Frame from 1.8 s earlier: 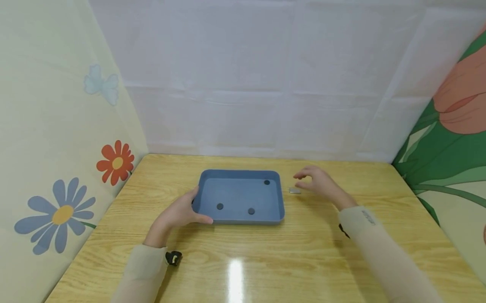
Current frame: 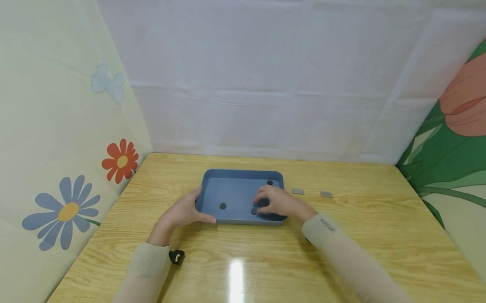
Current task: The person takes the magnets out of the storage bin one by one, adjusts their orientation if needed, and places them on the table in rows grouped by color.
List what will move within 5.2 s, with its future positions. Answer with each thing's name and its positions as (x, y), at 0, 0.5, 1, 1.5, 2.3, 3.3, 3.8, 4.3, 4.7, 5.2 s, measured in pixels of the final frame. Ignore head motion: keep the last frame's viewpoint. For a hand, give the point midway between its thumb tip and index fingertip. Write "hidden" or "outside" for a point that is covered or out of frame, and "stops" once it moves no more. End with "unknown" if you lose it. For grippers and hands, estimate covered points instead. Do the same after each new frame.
black round magnet: (254, 211) (254, 212) (251, 211) (253, 202) (272, 196) (303, 193) (299, 202) (298, 205) stops
right hand: (247, 210) (245, 213) (243, 212) (246, 204) (264, 199) (296, 195) (292, 204) (291, 207) (292, 202) (282, 193)

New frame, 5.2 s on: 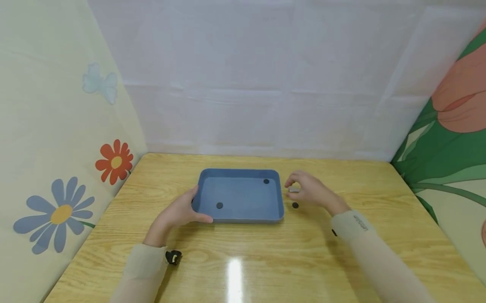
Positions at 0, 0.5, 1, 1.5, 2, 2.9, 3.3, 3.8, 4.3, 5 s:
black round magnet: (219, 205) (219, 205) (219, 205) (219, 205) (219, 205) (223, 205) (229, 200) (246, 192) (267, 183) (301, 185)
right hand: (278, 192) (261, 192) (238, 196) (221, 204) (213, 207) (215, 206) (221, 201) (237, 195) (259, 187) (292, 187)

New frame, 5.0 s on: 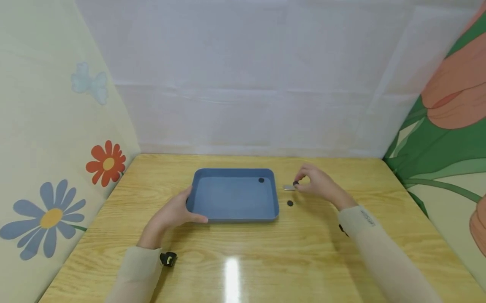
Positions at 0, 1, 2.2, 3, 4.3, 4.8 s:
black round magnet: (295, 183) (308, 199) (307, 203) stops
right hand: (287, 185) (299, 202) (281, 186) (252, 182) (248, 191) (246, 189)

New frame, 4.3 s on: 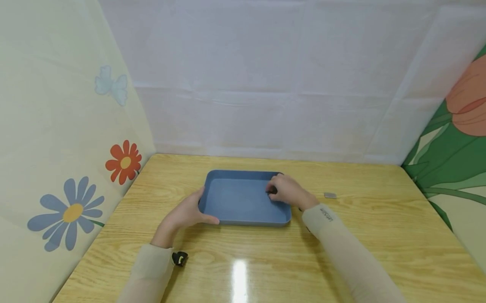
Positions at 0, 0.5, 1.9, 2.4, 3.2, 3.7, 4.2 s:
black round magnet: (271, 190) (268, 190) (303, 189) (337, 194) (341, 198) (338, 205) (338, 208)
right hand: (259, 194) (257, 192) (292, 190) (325, 195) (330, 199) (327, 208) (327, 210)

